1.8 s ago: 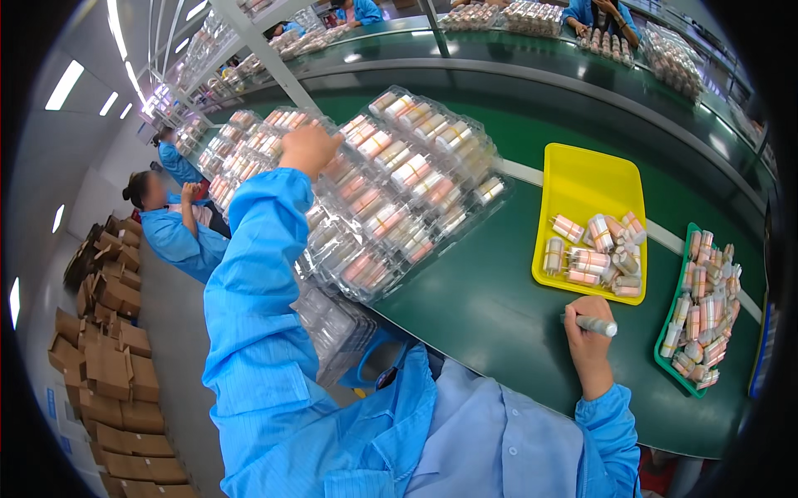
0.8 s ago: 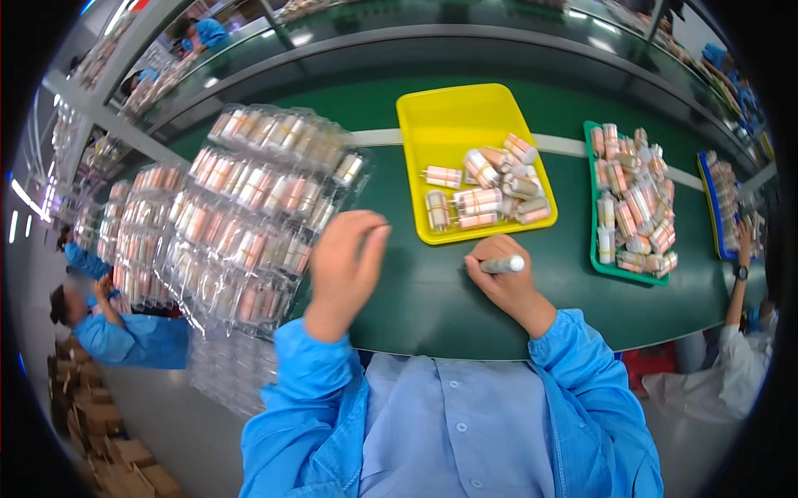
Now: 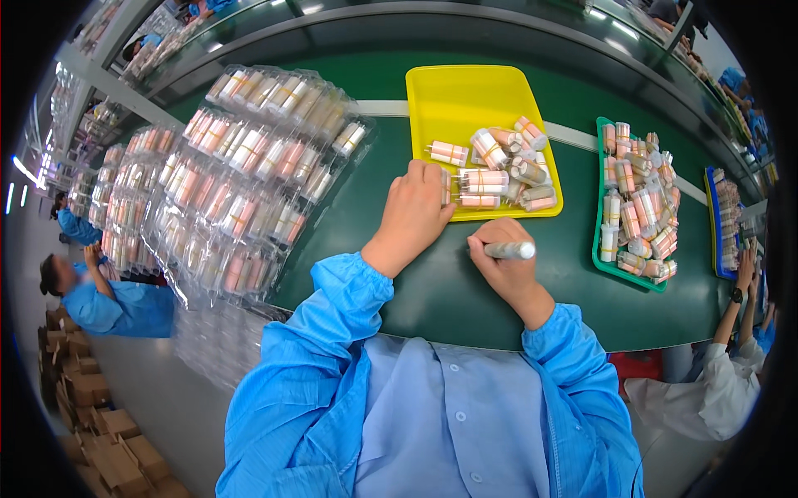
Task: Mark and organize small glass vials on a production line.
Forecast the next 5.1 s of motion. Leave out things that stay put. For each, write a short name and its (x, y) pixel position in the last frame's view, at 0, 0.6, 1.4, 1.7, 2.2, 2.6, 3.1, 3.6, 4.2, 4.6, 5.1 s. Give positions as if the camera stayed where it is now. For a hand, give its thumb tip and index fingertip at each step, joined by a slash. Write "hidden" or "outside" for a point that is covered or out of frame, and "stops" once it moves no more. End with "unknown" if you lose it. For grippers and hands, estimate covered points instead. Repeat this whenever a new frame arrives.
grey-white marker pen: (507, 250) (517, 243) (523, 242) (537, 231) (532, 242) (518, 235) (537, 224) (510, 224) (529, 220) (530, 228) (546, 208)
banded bundle of beige vials: (445, 188) (443, 175) (434, 281) (456, 255) (467, 248) (468, 246) (469, 238) (467, 236) (471, 239) (470, 239) (381, 179)
left hand: (452, 204)/(440, 174) (442, 189)/(431, 169) (427, 279)/(443, 263) (454, 273)/(461, 240) (479, 260)/(469, 238) (481, 258)/(470, 235) (472, 258)/(471, 207) (471, 251)/(470, 205) (470, 258)/(474, 209) (474, 250)/(473, 224) (389, 172)/(378, 150)
right hand: (469, 241)/(479, 242) (476, 234)/(486, 237) (483, 231)/(493, 234) (492, 223)/(500, 226) (488, 231)/(497, 233) (479, 232)/(491, 236) (492, 220)/(500, 224) (476, 223)/(488, 221) (483, 221)/(495, 222) (486, 222)/(496, 225) (508, 202)/(512, 208)

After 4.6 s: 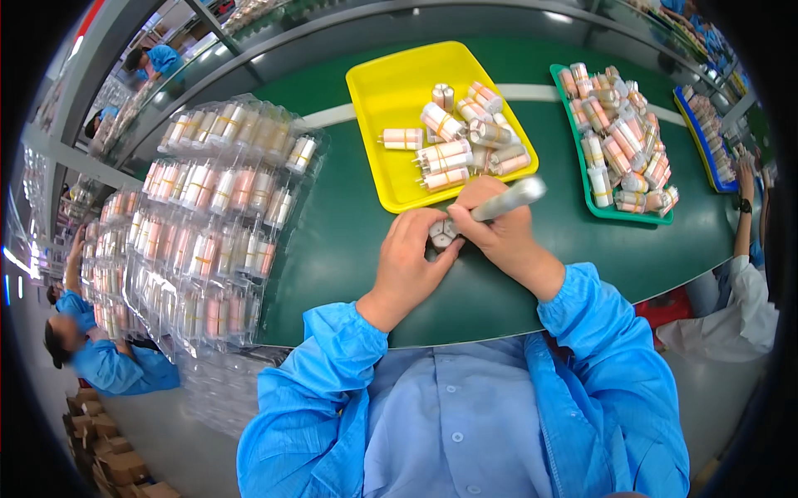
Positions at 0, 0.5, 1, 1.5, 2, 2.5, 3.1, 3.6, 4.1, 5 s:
grey-white marker pen: (504, 202) (516, 176) (538, 175) (520, 193) (496, 202) (506, 197) (506, 200) (546, 177) (536, 178) (532, 188)
banded bundle of beige vials: (443, 233) (330, 193) stops
banded bundle of pink-white vials: (445, 156) (445, 156) (443, 156) (447, 226) (445, 228) (450, 225) (453, 229) (411, 223) (335, 213) (335, 213)
banded bundle of pink-white vials: (446, 178) (446, 178) (446, 178) (446, 178) (446, 178) (446, 178) (446, 178) (446, 178) (446, 178) (451, 221)
left hand: (452, 244)/(441, 216) (341, 184)/(322, 164) (439, 176)/(427, 146) (454, 244)/(444, 200) (454, 242)/(442, 204) (458, 247)/(445, 198) (456, 252)/(447, 199) (418, 235)/(392, 195) (395, 198)/(387, 179) (456, 232)/(451, 193)
right hand: (453, 209)/(465, 209) (472, 181)/(479, 186) (483, 176)/(491, 180) (465, 200)/(478, 202) (450, 210)/(463, 208) (454, 207)/(468, 205) (454, 207)/(468, 204) (483, 176)/(490, 179) (478, 179)/(485, 181) (473, 189)/(484, 190)

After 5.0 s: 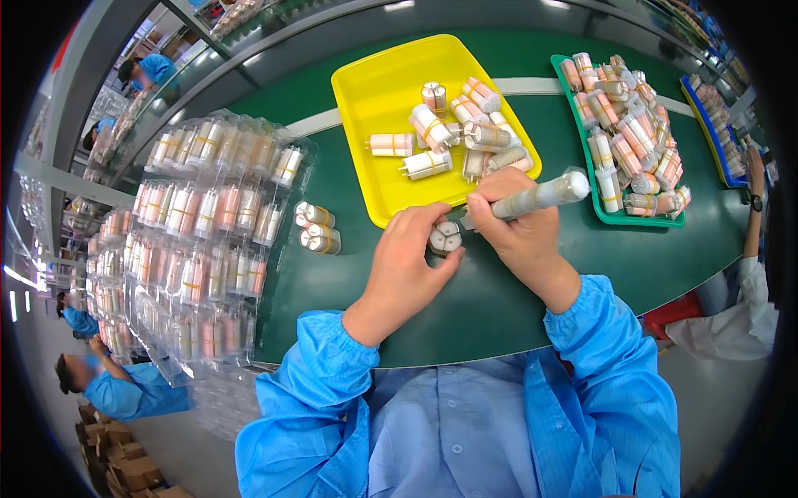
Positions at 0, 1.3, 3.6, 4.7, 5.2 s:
grey-white marker pen: (532, 199) (487, 227) (497, 214) (486, 247) (477, 252)
banded bundle of beige vials: (314, 217) (314, 217) (199, 278) hidden hidden
banded bundle of pink-white vials: (320, 239) (320, 239) (228, 310) hidden hidden
banded bundle of pink-white vials: (445, 237) (444, 243) (254, 322) hidden hidden
left hand: (452, 247)/(444, 206) (449, 254)/(433, 198) (227, 258)/(191, 235) (137, 263)/(127, 269) (114, 266)/(109, 246)
right hand: (467, 201)/(479, 203) (443, 222)/(459, 216) (455, 216)/(465, 219) (444, 239)/(451, 240) (437, 243)/(445, 244)

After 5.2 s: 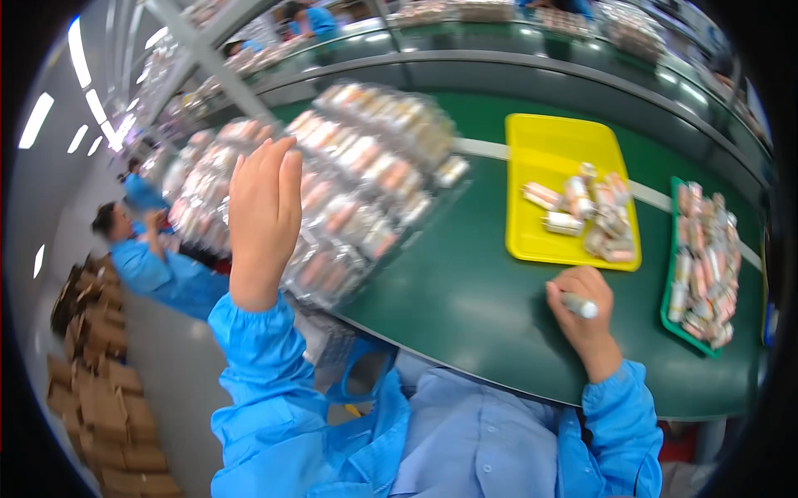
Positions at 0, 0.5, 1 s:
left hand: (287, 158)/(282, 140) (230, 173)/(238, 175) (297, 167)/(302, 148)

